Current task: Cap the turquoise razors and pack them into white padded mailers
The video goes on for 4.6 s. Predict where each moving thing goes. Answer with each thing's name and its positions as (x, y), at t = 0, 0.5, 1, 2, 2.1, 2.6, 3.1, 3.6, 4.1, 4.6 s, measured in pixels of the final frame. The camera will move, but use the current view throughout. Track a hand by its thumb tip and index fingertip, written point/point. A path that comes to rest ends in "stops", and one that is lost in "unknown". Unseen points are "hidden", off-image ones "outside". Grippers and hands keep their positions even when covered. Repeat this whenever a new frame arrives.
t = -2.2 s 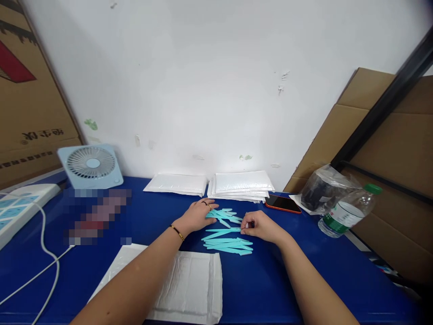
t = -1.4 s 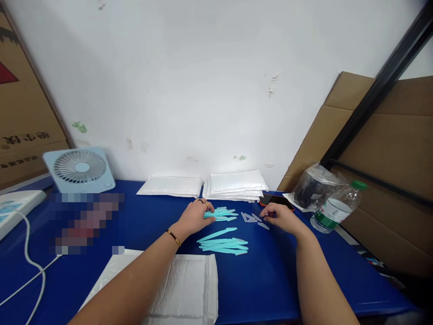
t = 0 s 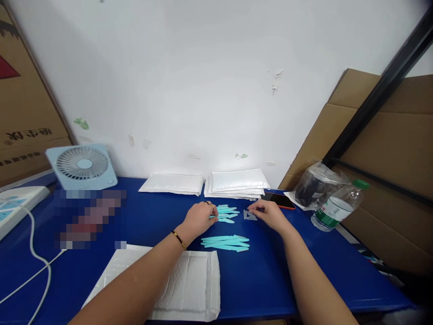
left hand: (217, 219)/(217, 218) (217, 225)/(215, 228) (217, 224)/(215, 225) (224, 215)/(223, 216) (223, 211)/(222, 212) (223, 210)/(222, 211) (223, 210)/(221, 211) (212, 212)/(214, 211) (224, 223)/(222, 224) (220, 213)/(217, 215)
right hand: (250, 211)/(247, 210) (251, 221)/(248, 222) (242, 224)/(238, 226) (245, 209)/(241, 205) (251, 199)/(250, 195) (250, 197)/(248, 195) (248, 198)/(247, 197) (253, 208)/(255, 209) (249, 209)/(249, 209) (246, 212)/(241, 211)

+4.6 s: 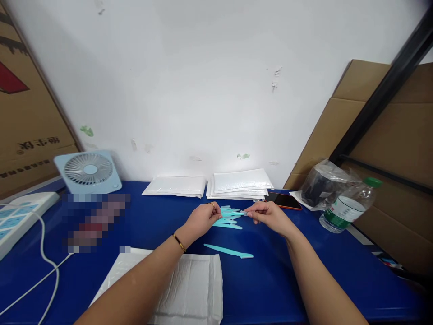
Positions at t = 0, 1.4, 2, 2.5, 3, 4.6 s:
bunch of turquoise razors: (227, 218) (227, 218) (227, 218) (225, 220) (229, 203) outside
left hand: (222, 215)/(219, 217) (223, 212)/(223, 220) (224, 217)/(224, 221) (218, 228)/(219, 214) (234, 212)/(229, 210) outside
right hand: (248, 214)/(244, 213) (252, 210)/(246, 212) (241, 218)/(233, 218) (234, 231)/(224, 210) unknown

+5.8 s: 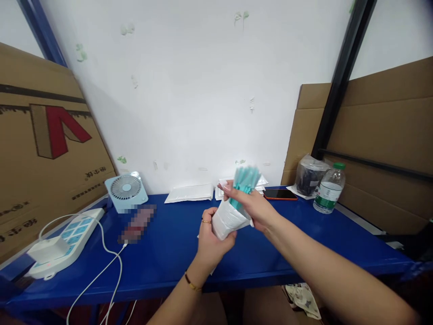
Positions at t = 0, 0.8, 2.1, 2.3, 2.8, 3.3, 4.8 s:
white padded mailer: (221, 233) (227, 222) (230, 236) (230, 220) (242, 216) (242, 178) (238, 175)
left hand: (232, 234)/(219, 211) (233, 213)/(226, 192) (233, 265)/(239, 261) (224, 247)/(220, 240) (214, 231)/(207, 224) (226, 187)/(229, 189) (222, 188)/(223, 182)
right hand: (227, 190)/(226, 197) (241, 201)/(229, 185) (247, 268)/(245, 260) (246, 231)/(239, 226) (260, 210)/(256, 209) (256, 159)/(254, 162) (241, 177)/(238, 174)

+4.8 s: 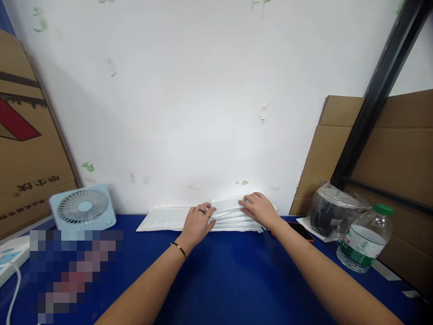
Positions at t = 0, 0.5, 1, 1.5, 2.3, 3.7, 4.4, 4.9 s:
white padded mailer: (172, 218) (172, 218) (172, 218) (173, 219) (207, 244) (177, 250) (144, 239) (165, 277)
bunch of turquoise razors: hidden hidden hidden hidden hidden (239, 288) (231, 303) (252, 302)
left hand: (216, 220)/(218, 211) (216, 218)/(220, 218) (206, 224)/(210, 213) (182, 218)/(187, 215) (217, 262)/(209, 221) (179, 269)/(193, 256) (135, 260)/(165, 236) (150, 293)/(175, 264)
right hand: (243, 207)/(239, 202) (240, 202)/(238, 200) (245, 211)/(238, 206) (241, 220)/(237, 203) (236, 219)/(233, 229) (263, 266)/(254, 252) (233, 283)/(230, 281) (207, 305)/(208, 293)

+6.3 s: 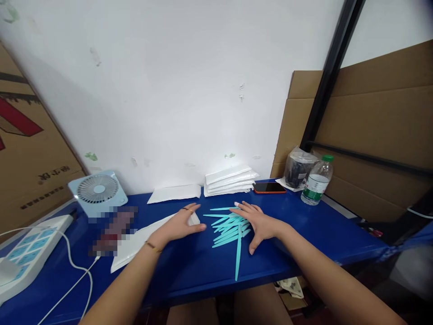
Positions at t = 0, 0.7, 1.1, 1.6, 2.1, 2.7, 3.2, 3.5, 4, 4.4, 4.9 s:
bunch of turquoise razors: (230, 227) (229, 223) (221, 213) stops
left hand: (203, 230)/(200, 206) (227, 226)/(226, 221) (218, 211)/(217, 212) (222, 219)/(219, 217) (216, 211)/(214, 211) (222, 213)/(220, 214) (224, 218)/(221, 216) (220, 218)/(218, 219) (229, 228)/(224, 227) (221, 215)/(219, 219) (227, 222)/(224, 221)
right hand: (251, 250)/(233, 209) (239, 223)/(236, 217) (235, 208)/(237, 208) (235, 218)/(237, 216) (243, 207)/(245, 206) (236, 212)/(239, 212) (240, 222)/(243, 219) (241, 214)/(244, 213) (248, 228)/(249, 224) (245, 215)/(247, 215) (247, 223)/(247, 220)

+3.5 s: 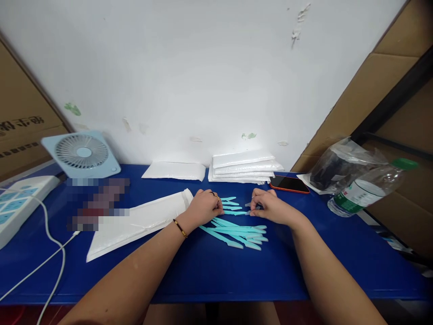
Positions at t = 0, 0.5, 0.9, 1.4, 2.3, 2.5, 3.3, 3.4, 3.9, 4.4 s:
left hand: (223, 212)/(220, 212) (233, 230)/(227, 225) (225, 210)/(222, 213) (232, 221)/(227, 218) (221, 215)/(217, 215) (225, 216)/(219, 210) (227, 231)/(223, 226) (227, 236)/(223, 233) (226, 227)/(221, 226) (227, 234)/(222, 227)
right hand: (250, 213)/(253, 212) (257, 234)/(259, 228) (255, 216)/(258, 216) (255, 226)/(257, 222) (256, 220)/(259, 217) (260, 217)/(262, 211) (255, 216)/(259, 214) (255, 221)/(258, 220) (252, 234)/(255, 229) (256, 216)/(259, 215)

